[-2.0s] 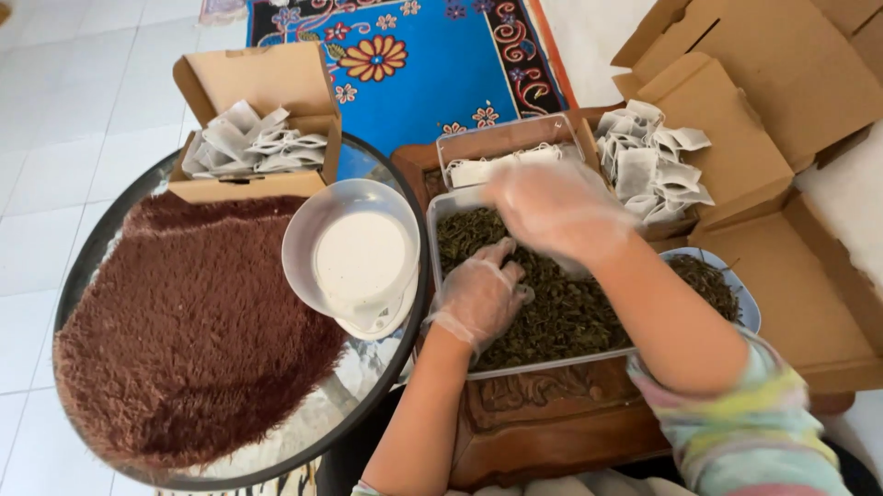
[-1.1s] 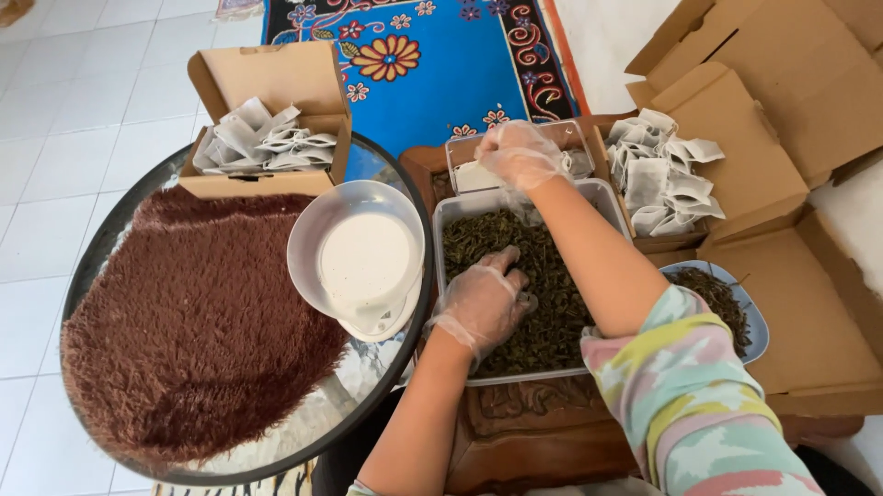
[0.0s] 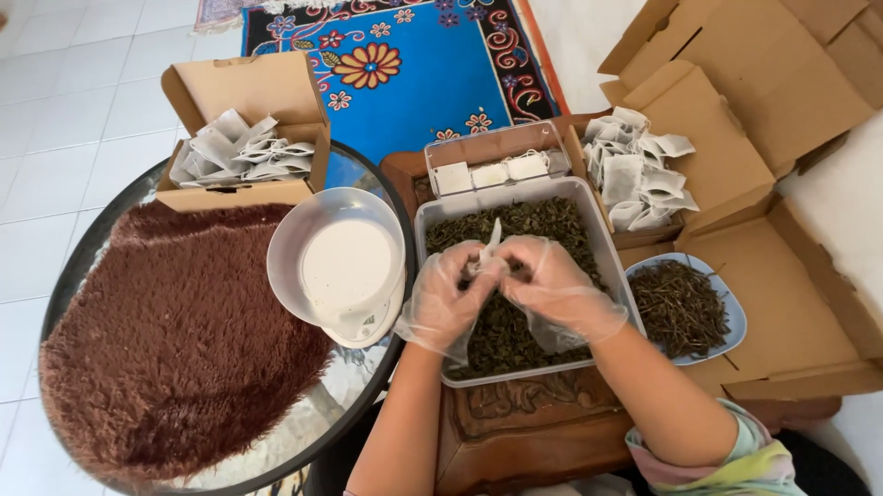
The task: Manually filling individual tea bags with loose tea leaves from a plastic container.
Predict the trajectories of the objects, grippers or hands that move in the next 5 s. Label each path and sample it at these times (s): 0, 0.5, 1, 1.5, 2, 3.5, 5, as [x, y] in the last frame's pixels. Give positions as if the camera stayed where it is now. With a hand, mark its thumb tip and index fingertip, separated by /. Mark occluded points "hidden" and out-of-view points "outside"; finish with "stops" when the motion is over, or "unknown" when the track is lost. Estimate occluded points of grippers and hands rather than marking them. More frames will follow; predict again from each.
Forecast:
white paper tea bag: [490, 245] [502, 243] [505, 250] [497, 248] [494, 253] [494, 254] [499, 293]
left hand: [504, 267]/[501, 261] [499, 263]/[497, 272] [494, 273]/[501, 274] [494, 273]/[501, 273] [499, 270]/[497, 278] [490, 267]/[491, 274] [514, 299]/[498, 298]
right hand: [493, 268]/[490, 271] [504, 277]/[498, 267] [507, 273]/[502, 265] [503, 270]/[499, 260] [504, 275]/[494, 264] [514, 274]/[499, 271] [497, 288]/[480, 249]

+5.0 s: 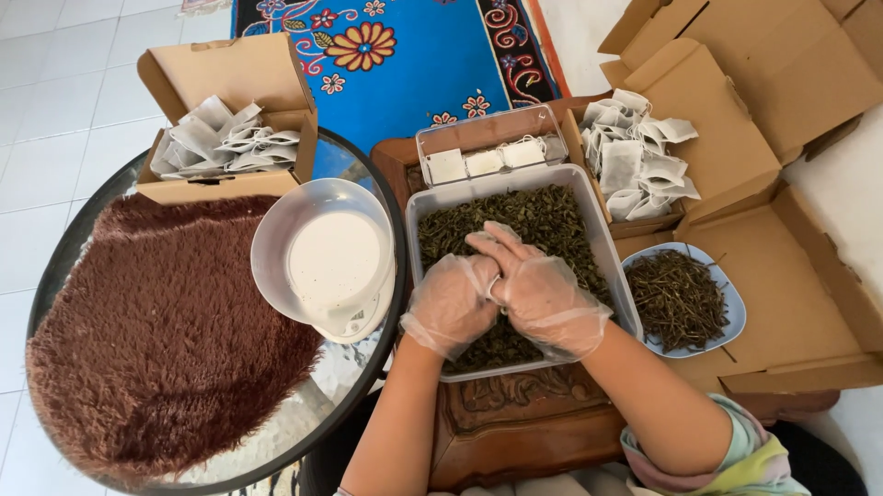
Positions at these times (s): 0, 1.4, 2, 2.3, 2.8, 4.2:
white paper tea bag: [491, 285] [469, 266] [478, 271] stops
left hand: [506, 292]/[490, 291] [490, 264]/[470, 270] [493, 283]/[482, 277] [490, 288]/[480, 278] [490, 289]/[482, 276] [493, 282]/[487, 267]
right hand: [489, 281]/[472, 240] [537, 250]/[518, 219] [512, 274]/[491, 241] [524, 274]/[493, 237] [498, 267]/[493, 261] [500, 269]/[492, 252]

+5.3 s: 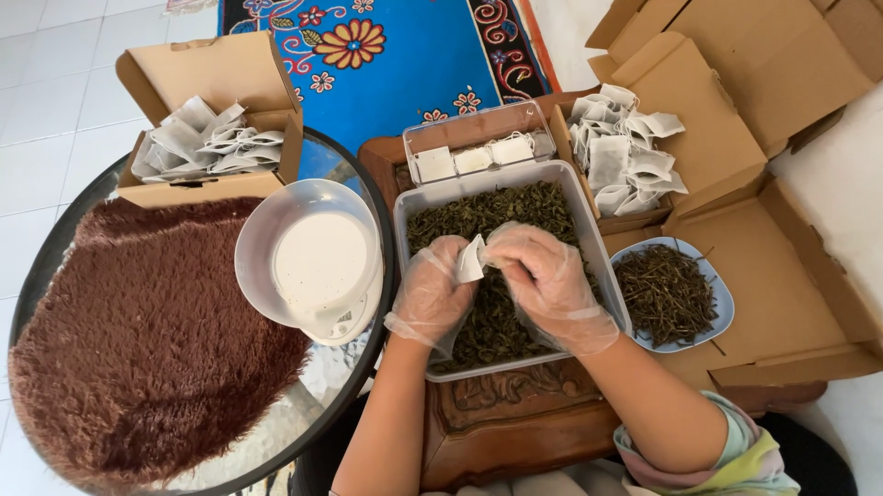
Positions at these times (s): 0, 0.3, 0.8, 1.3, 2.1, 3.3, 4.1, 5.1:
white paper tea bag: [470, 260] [473, 266] [463, 267] [447, 253] [469, 270] [464, 268] stops
left hand: [473, 272]/[472, 255] [478, 276]/[479, 264] [476, 279]/[481, 265] [464, 250]/[458, 237] [479, 282]/[476, 272] [475, 282]/[475, 270] [478, 278]/[475, 272] [482, 275]/[477, 260]
right hand: [495, 254]/[482, 251] [494, 256]/[483, 250] [498, 255]/[470, 245] [491, 327]/[468, 293] [495, 273]/[480, 245] [505, 271]/[489, 253] [490, 275]/[468, 270] [490, 263]/[480, 256]

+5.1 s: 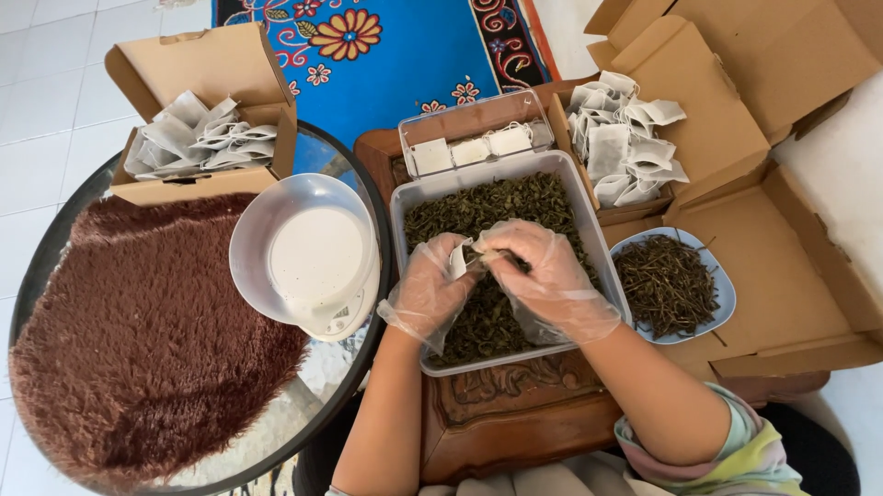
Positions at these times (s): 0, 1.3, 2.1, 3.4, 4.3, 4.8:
white paper tea bag: [459, 259] [464, 263] [461, 265] [470, 252] [482, 252] [475, 244]
left hand: [480, 267]/[475, 253] [482, 276]/[477, 259] [485, 280]/[486, 258] [470, 248]/[470, 251] [467, 244]/[464, 255] [459, 243]/[456, 249]
right hand: [488, 255]/[477, 249] [495, 257]/[481, 258] [494, 260]/[468, 248] [503, 247]/[488, 235] [502, 245]/[490, 233] [517, 241]/[508, 219]

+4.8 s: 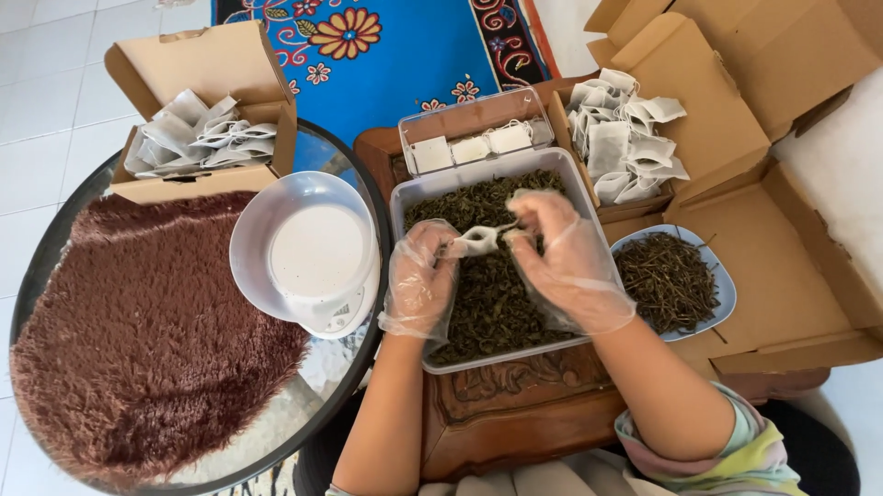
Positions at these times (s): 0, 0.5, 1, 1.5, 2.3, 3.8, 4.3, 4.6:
right hand: [517, 239]/[509, 217] [496, 304]/[493, 291] [514, 241]/[505, 222] [507, 249]/[495, 217] [514, 246]/[485, 231] [505, 283]/[503, 268] [504, 272]/[494, 273] [516, 235]/[512, 229]

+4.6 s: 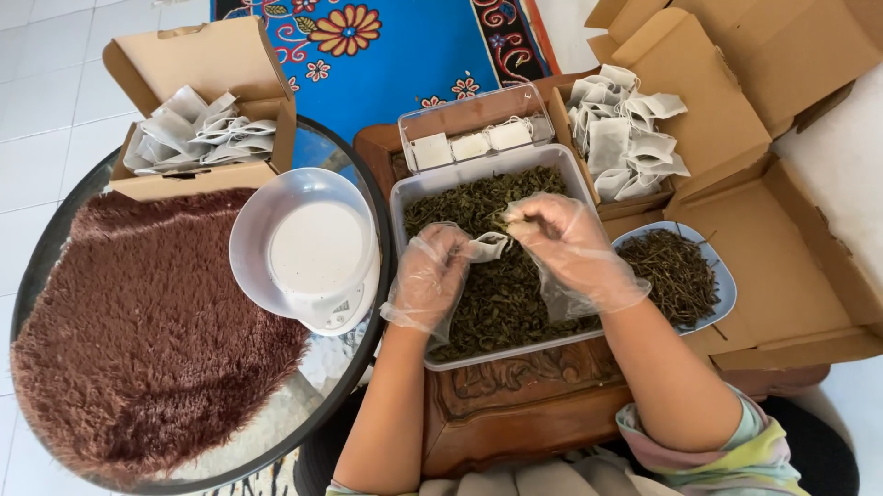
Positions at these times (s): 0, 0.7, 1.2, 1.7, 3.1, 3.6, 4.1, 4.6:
white paper tea bag: [486, 248] [485, 250] [485, 253] [486, 248] [471, 251] [467, 252] [468, 264] [474, 254]
left hand: [469, 249]/[468, 251] [469, 251]/[469, 254] [471, 253]/[471, 257] [465, 249]/[468, 250] [479, 258]/[477, 242] [477, 256]/[475, 236] [473, 255]/[481, 250] [483, 262]/[482, 245]
right hand: [514, 230]/[510, 225] [508, 235]/[499, 220] [501, 238]/[490, 232] [513, 236]/[498, 225] [500, 246]/[485, 233] [494, 261]/[473, 242] [485, 274]/[467, 261] [495, 264]/[487, 261]

